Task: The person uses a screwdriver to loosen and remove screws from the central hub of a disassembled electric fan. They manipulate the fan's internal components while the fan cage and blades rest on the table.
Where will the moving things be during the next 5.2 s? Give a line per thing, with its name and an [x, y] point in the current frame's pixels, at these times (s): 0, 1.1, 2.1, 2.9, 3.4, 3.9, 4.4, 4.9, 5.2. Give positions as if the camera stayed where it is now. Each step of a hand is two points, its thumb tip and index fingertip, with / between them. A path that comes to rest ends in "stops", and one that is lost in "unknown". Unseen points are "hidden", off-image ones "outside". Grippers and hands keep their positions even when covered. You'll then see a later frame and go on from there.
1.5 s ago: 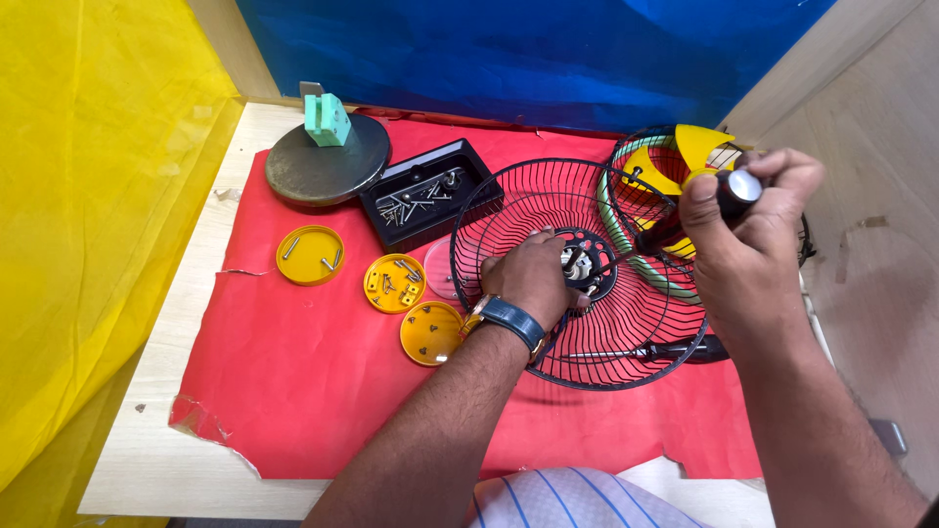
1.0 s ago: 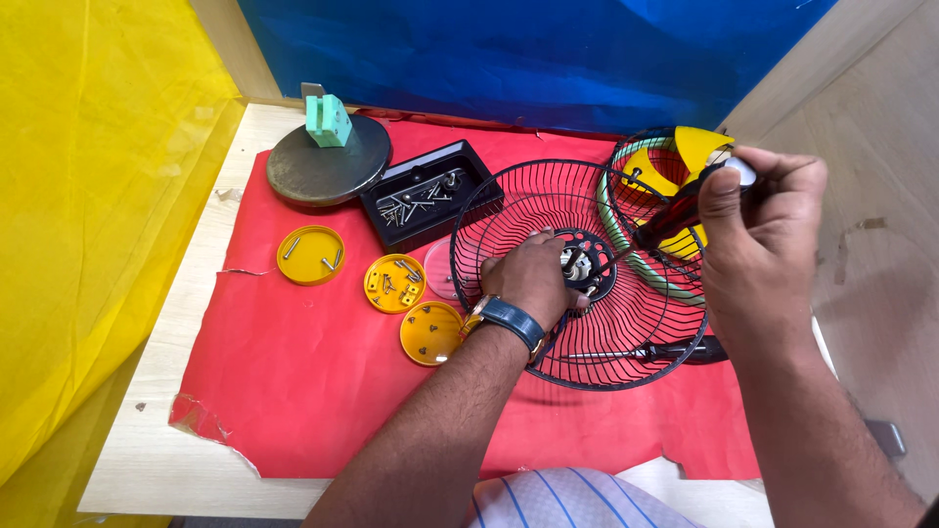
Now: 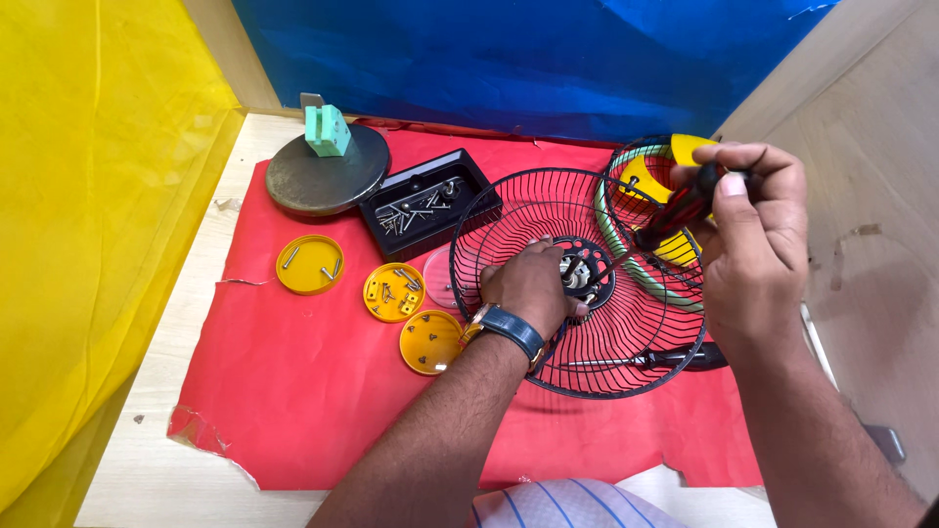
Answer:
right hand: [733, 181]/[730, 158] [752, 185]/[737, 167] [697, 175]/[714, 164] [695, 191]/[731, 180] [699, 183]/[746, 157] [713, 167]/[737, 155] [728, 181]/[732, 147] [710, 158]/[715, 140] [702, 154]/[712, 153]

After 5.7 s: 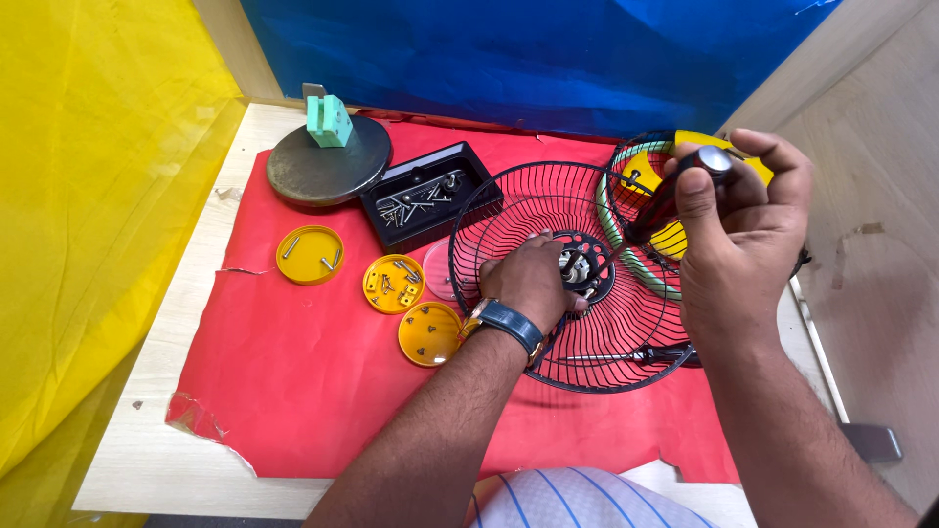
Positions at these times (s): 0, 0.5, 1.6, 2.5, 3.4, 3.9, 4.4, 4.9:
black and red screwdriver with silver end cap: [654, 214] [658, 222] [646, 226] [668, 216] [658, 208] [788, 184] [603, 242] [590, 267]
right hand: [692, 170]/[739, 137] [723, 166]/[724, 168] [661, 179]/[686, 167] [708, 159]/[731, 151] [715, 164]/[707, 129] outside/[900, 107] [597, 268]/[610, 240] [594, 296]/[603, 267]

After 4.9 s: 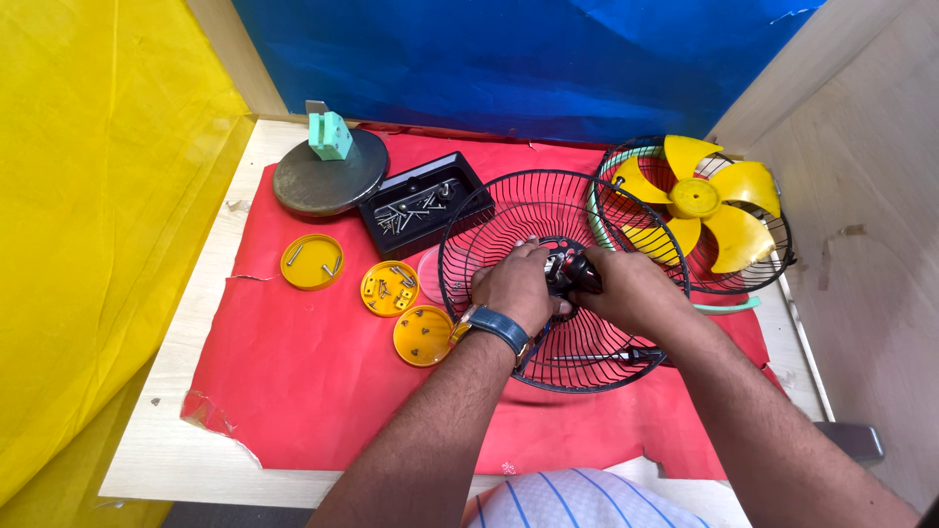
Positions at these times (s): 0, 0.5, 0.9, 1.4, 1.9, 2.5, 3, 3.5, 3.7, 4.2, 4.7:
black and red screwdriver with silver end cap: [577, 270] [581, 282] [584, 284] [599, 280] [585, 268] [578, 267] [577, 266] [580, 264] stops
right hand: [580, 297]/[589, 269] [584, 311]/[596, 291] [590, 314]/[597, 291] [602, 310]/[611, 292] [588, 292]/[607, 279] [581, 292]/[603, 281] [581, 294]/[595, 274] [583, 295]/[599, 267] stops

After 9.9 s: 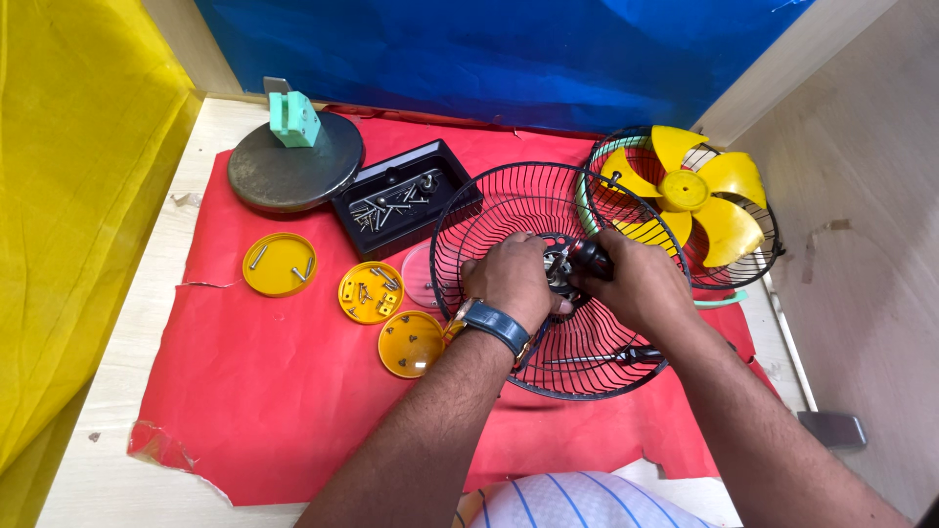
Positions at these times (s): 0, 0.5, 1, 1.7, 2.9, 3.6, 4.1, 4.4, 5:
black and red screwdriver with silver end cap: [585, 258] [648, 222] [722, 208] [678, 224] [682, 229] [671, 230] [644, 230] [651, 219] [684, 218]
right hand: [575, 282]/[597, 258] [610, 234]/[638, 219] [780, 143]/[759, 157] [690, 174]/[698, 180] [704, 170]/[712, 177] [682, 174]/[691, 182] [633, 213]/[679, 187] [675, 194]/[694, 168] [725, 184]/[753, 166]

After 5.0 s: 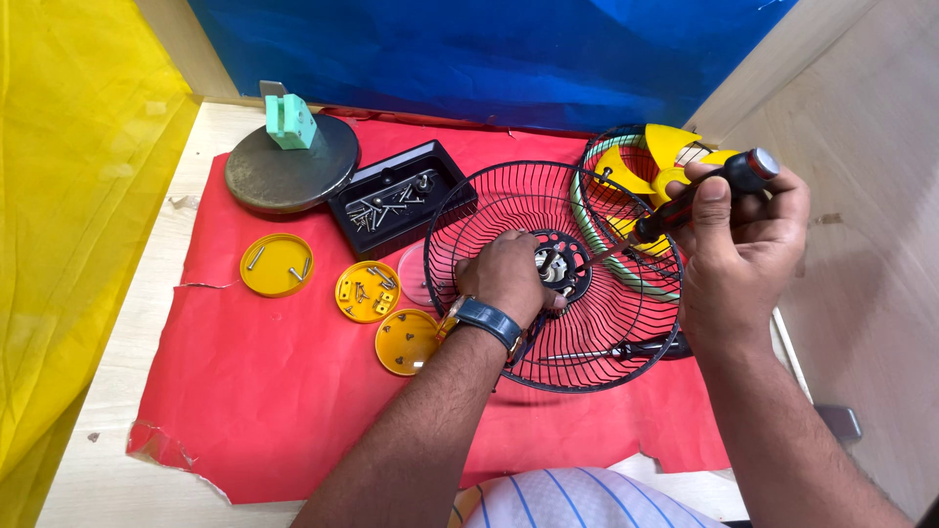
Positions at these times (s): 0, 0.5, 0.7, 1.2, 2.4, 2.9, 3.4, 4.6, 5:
black and red screwdriver with silver end cap: [675, 214] [667, 216] [667, 215] [669, 217] [631, 217] [671, 218] [668, 219] [688, 214] [690, 214]
right hand: [715, 180]/[742, 162] [705, 185]/[732, 163] [701, 186]/[727, 164] [708, 186]/[735, 164] [638, 196]/[685, 140] [706, 178]/[744, 136] [701, 183]/[739, 144] [737, 174]/[781, 144] [737, 174]/[777, 150]

